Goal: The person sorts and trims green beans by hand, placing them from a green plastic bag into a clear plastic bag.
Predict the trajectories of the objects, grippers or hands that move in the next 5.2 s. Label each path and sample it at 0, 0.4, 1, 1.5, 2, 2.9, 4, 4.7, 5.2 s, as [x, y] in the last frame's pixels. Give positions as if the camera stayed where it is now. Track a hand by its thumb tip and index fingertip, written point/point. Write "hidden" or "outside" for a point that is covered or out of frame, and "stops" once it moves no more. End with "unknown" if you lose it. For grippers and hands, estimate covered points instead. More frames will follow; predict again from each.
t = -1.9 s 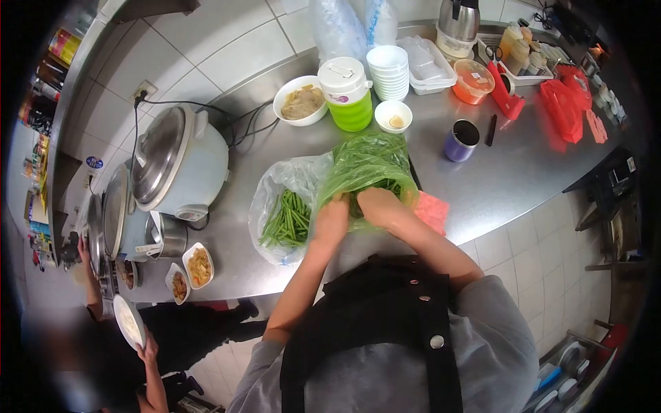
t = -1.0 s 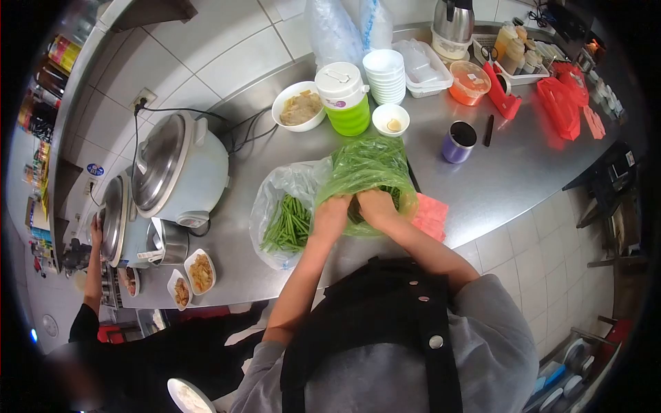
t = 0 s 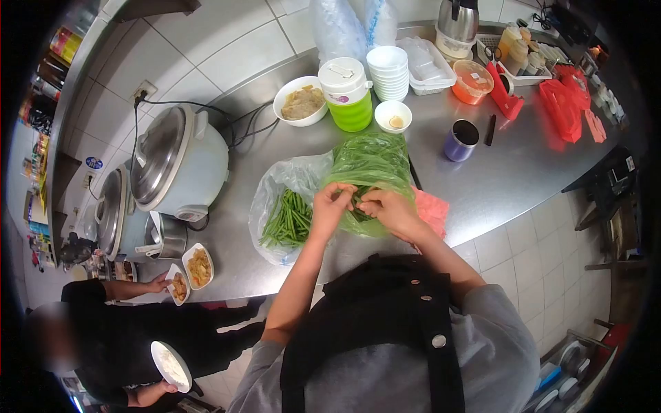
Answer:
green bean: [356, 198] [369, 183] hidden hidden hidden hidden hidden hidden hidden
left hand: [350, 190]/[353, 190] [361, 195]/[366, 192] [360, 200]/[358, 198] [352, 200]/[353, 193] [358, 201]/[358, 198] [366, 198]/[372, 197] [342, 211]/[344, 198] [357, 200]/[357, 195] [345, 192]/[351, 195]
right hand: [366, 205]/[367, 204] [376, 171]/[375, 173] [322, 201]/[314, 192] [375, 202]/[375, 199] [369, 199]/[367, 196] [373, 172]/[372, 170] [362, 212]/[363, 214] [369, 196]/[365, 191] [360, 192]/[357, 192]

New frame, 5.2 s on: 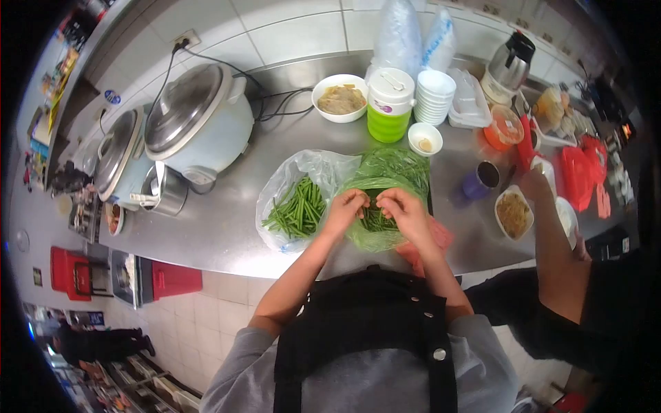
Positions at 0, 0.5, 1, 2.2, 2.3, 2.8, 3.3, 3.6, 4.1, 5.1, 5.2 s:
green plastic bag of beans: [390, 186] [390, 186] [390, 186] [390, 186] [390, 186] [390, 186] [390, 186] [382, 195] [384, 197] [306, 201] [296, 204]
clear plastic bag of beans: [299, 200] [299, 200] [299, 200] [299, 200] [299, 200] [299, 200] [299, 200] [299, 200] [306, 204] [230, 213] [224, 215]
green bean: [372, 204] [388, 196] hidden hidden hidden hidden hidden hidden hidden hidden hidden
left hand: [366, 198]/[370, 202] [376, 208]/[379, 215] [367, 215]/[367, 209] [376, 200]/[384, 200] [378, 203]/[387, 202] [379, 211]/[383, 213] [381, 221]/[381, 219] [360, 226]/[358, 217] [287, 206]/[274, 200] [215, 219]/[193, 217] [214, 217]/[182, 208]
right hand: [381, 203]/[378, 202] [403, 181]/[399, 177] [351, 190]/[341, 187] [398, 177]/[395, 175] [405, 172]/[403, 171] [415, 168]/[412, 167] [324, 194]/[318, 178] [385, 180]/[389, 147] [397, 196]/[424, 165] [307, 197]/[332, 172] [297, 200]/[321, 179]

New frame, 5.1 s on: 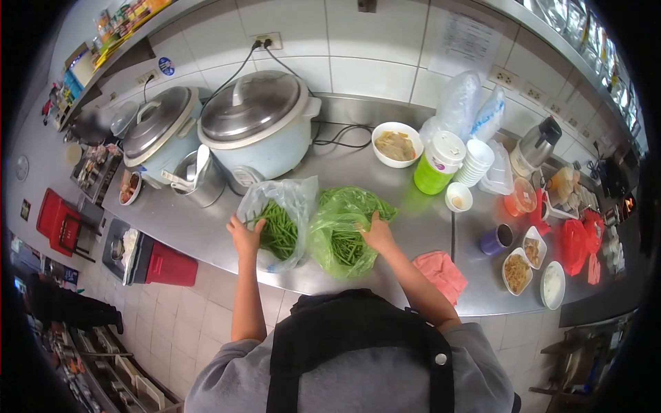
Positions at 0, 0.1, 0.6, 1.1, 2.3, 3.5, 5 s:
green plastic bag of beans: [347, 229] [337, 230] [326, 231] [325, 219] stops
clear plastic bag of beans: [278, 223] [275, 223] [265, 220] stops
green bean: hidden hidden hidden hidden [331, 242] [332, 207] hidden
left hand: [259, 224]/[236, 216] [260, 222]/[229, 204] [290, 236]/[293, 229] [324, 249]/[328, 247] [321, 239]/[327, 241] [339, 253]/[340, 248] [324, 236]/[325, 236]
right hand: [355, 226]/[379, 209] [346, 227]/[369, 213] [358, 229]/[361, 211] [347, 249]/[346, 244] [342, 237]/[339, 238] [345, 213]/[344, 202] [337, 237]/[337, 234]

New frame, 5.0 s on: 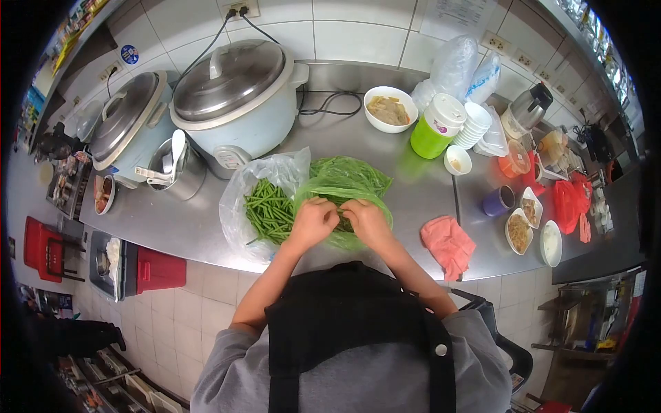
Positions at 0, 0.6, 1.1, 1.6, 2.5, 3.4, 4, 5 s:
green bean: [339, 211] [349, 198] [332, 189] hidden hidden hidden hidden hidden
left hand: [332, 213]/[332, 213] [344, 208]/[351, 215] [347, 223]/[348, 220] [325, 225]/[325, 222] [336, 210]/[338, 211] [335, 214]/[338, 213] [337, 208]/[338, 203] [343, 210]/[349, 212]
right hand: [347, 213]/[347, 209] [364, 189]/[361, 184] [347, 192]/[344, 182] [345, 227]/[347, 222] [347, 213]/[347, 207] [352, 200]/[348, 193] [350, 217]/[348, 208] [359, 192]/[357, 190]

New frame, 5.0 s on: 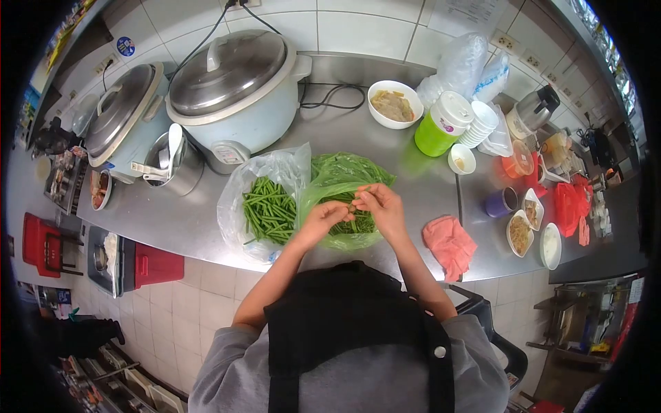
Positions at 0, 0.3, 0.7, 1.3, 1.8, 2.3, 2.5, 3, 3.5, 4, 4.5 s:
left hand: [345, 210]/[352, 212] [347, 216]/[344, 215] [324, 219]/[327, 213] [333, 218]/[335, 214] [341, 219]/[342, 213] [346, 215]/[350, 219] [346, 219]/[347, 216] [322, 221]/[323, 216] [330, 222]/[334, 218] [333, 207]/[338, 210] [346, 218]/[348, 219]
right hand: [363, 192]/[361, 189] [351, 207]/[350, 201] [336, 213]/[334, 208] [359, 226]/[363, 224] [354, 217]/[355, 210] [364, 195]/[360, 192] [360, 200]/[357, 195] [346, 219]/[344, 213] [351, 226]/[354, 222] [348, 219]/[347, 218] [355, 202]/[355, 201]

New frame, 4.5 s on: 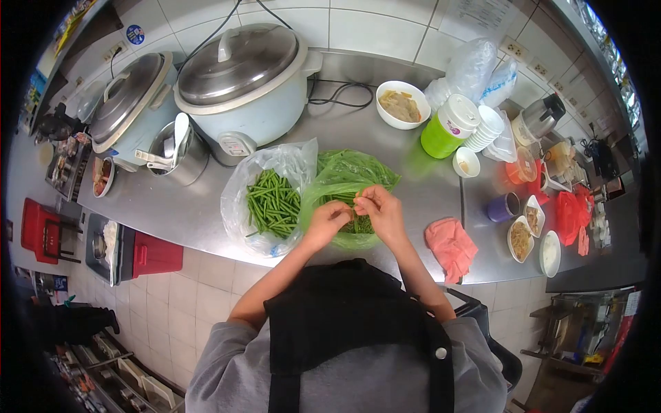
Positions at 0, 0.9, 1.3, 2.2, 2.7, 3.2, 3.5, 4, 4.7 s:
left hand: [351, 214]/[352, 216] [326, 229]/[326, 216] [331, 224]/[335, 215] [349, 214]/[356, 216] [354, 219]/[356, 225] [337, 217]/[339, 211] [333, 212]/[338, 200] [344, 219]/[345, 215] [350, 215]/[356, 216]
right hand: [360, 198]/[361, 197] [340, 231]/[343, 229] [362, 227]/[365, 223] [367, 195]/[362, 196] [372, 188]/[368, 188] [334, 196]/[327, 184] [346, 222]/[346, 221] [377, 222]/[376, 218] [364, 199]/[363, 199]

